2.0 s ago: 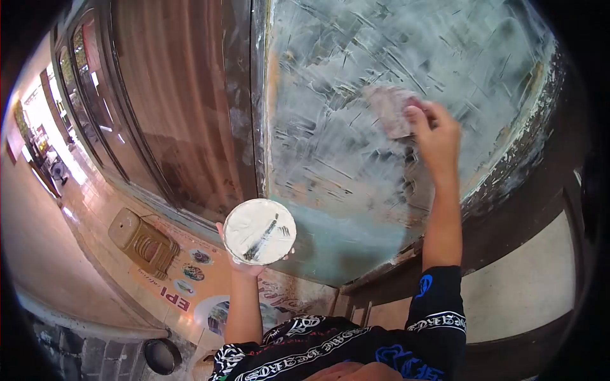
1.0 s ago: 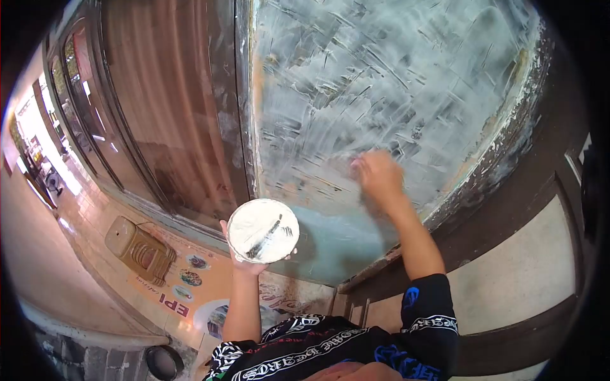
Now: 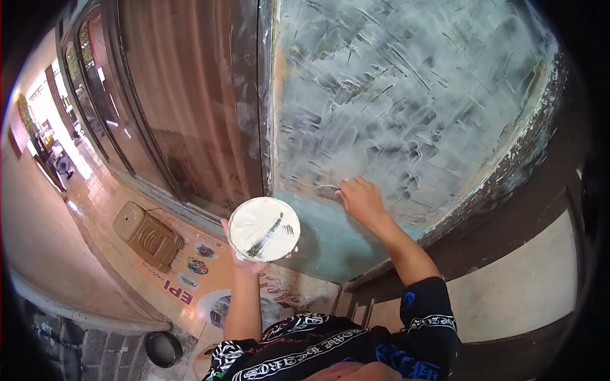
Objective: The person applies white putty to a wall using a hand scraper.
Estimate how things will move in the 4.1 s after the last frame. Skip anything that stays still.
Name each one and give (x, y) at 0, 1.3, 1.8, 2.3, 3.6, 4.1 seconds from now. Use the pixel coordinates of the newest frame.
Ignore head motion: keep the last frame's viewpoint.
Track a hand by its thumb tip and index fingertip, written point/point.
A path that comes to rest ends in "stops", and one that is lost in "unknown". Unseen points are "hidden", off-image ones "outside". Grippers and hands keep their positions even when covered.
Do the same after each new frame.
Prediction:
round tub of white putty: (264, 230) (276, 233) (278, 250) (277, 257) (284, 250) (290, 245)
putty-smeared red hand scraper: (331, 190) (376, 169) (379, 178) (375, 173) (413, 170) (451, 162)
left hand: (221, 223)/(262, 208) (232, 224)/(273, 210) (235, 243)/(274, 228) (232, 253)/(273, 236) (238, 243)/(281, 227) (245, 236)/(286, 220)
right hand: (343, 187)/(346, 184) (385, 175)/(392, 174) (391, 182)/(396, 181) (386, 177)/(392, 178) (427, 173)/(433, 171) (467, 170)/(466, 175)

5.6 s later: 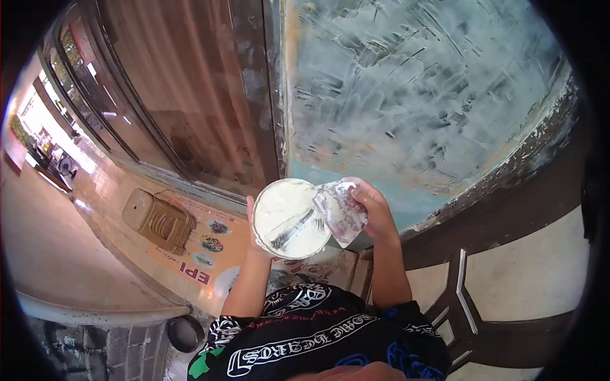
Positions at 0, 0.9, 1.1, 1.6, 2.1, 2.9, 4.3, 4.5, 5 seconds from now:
round tub of white putty: (293, 219) (295, 213) (295, 208) (301, 192) (318, 190) (318, 202) (308, 220) stops
putty-smeared red hand scraper: (340, 209) (351, 187) (350, 185) (330, 163) (316, 155) (305, 171) (292, 189) (295, 187) (297, 187)
left hand: (244, 197)/(285, 186) (249, 188)/(289, 179) (249, 184)/(292, 175) (253, 172)/(300, 157) (268, 159)/(320, 148) (267, 163)/(319, 149) (256, 175)/(303, 160) (255, 172)/(304, 157) (254, 173)/(301, 156)
right hand: (355, 189)/(345, 178) (367, 181)/(359, 170) (367, 175)/(362, 163) (352, 148)/(347, 134) (331, 127)/(327, 119) (305, 146)/(306, 139) (283, 162)/(278, 154) (285, 162)/(279, 152) (288, 158)/(282, 151)

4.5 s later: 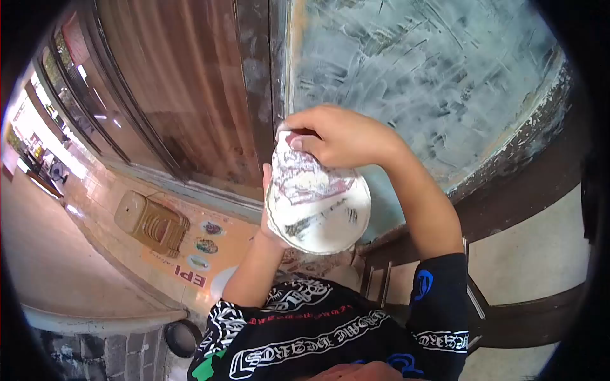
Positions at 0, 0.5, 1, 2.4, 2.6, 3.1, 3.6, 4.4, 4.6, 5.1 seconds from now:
round tub of white putty: (318, 207) (318, 203) (309, 186) (294, 126) (293, 127) (291, 130) (286, 130) (288, 132) (288, 135) (289, 146)
putty-smeared red hand scraper: (307, 171) (309, 172) (313, 135) outside outside outside outside outside outside outside
left hand: (262, 160)/(311, 144) (260, 160)/(310, 141) (251, 151)/(314, 133) (238, 112)/(299, 94) (237, 113)/(300, 95) (234, 117)/(295, 98) (234, 117)/(291, 100) (234, 119)/(293, 102) (234, 121)/(294, 103) (234, 129)/(295, 111)
right hand: (297, 145)/(289, 136) (299, 141)/(291, 136) (304, 107)/(299, 103) outside outside outside outside outside outside outside

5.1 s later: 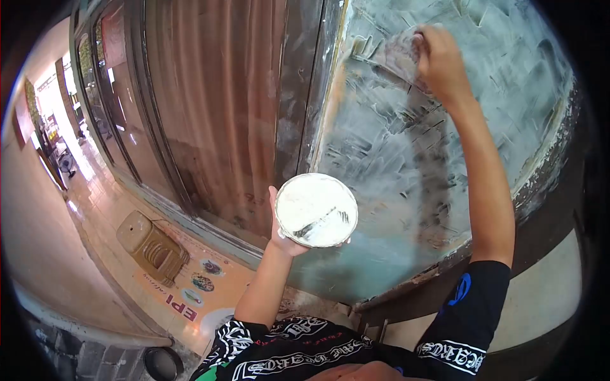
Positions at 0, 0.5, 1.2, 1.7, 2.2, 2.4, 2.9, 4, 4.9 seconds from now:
round tub of white putty: (315, 211) (311, 224) (305, 226) (302, 218) (291, 214) (281, 210) (268, 206) (291, 216) (288, 216)
putty-smeared red hand scraper: (401, 59) (398, 51) (395, 69) (355, 110) (338, 122) (418, 12) (371, 86) (378, 202) (431, 75)
left hand: (268, 187)/(324, 179) (262, 201)/(321, 193) (256, 206)/(311, 196) (253, 200)/(308, 190) (244, 201)/(292, 187) (235, 199)/(283, 183) (222, 197)/(269, 179) (246, 206)/(293, 192) (243, 208)/(287, 191)
right hand: (426, 32)/(425, 24) (412, 34)/(411, 25) (417, 45)/(419, 39) (376, 85)/(375, 81) (352, 107)/(349, 100) (430, 1)/outside (392, 79)/(392, 69) (395, 190)/(396, 187) (450, 72)/(452, 67)

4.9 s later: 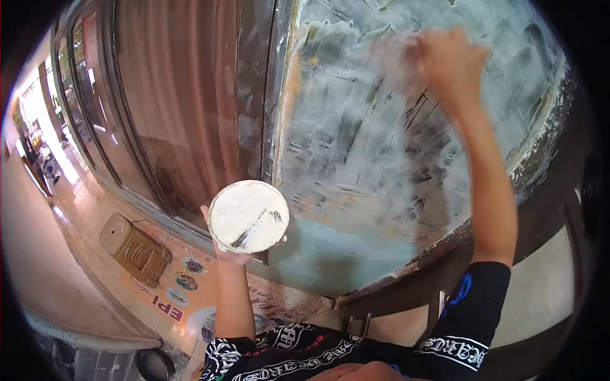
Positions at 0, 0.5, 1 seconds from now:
round tub of white putty: (248, 216) (235, 222) (254, 228)
putty-smeared red hand scraper: (396, 60) (347, 173) (318, 202)
left hand: (202, 210)/(246, 191) (189, 218)/(227, 196) (202, 218)/(243, 200)
right hand: (417, 55)/(421, 50) (356, 165)/(360, 161) (352, 170)/(345, 169)

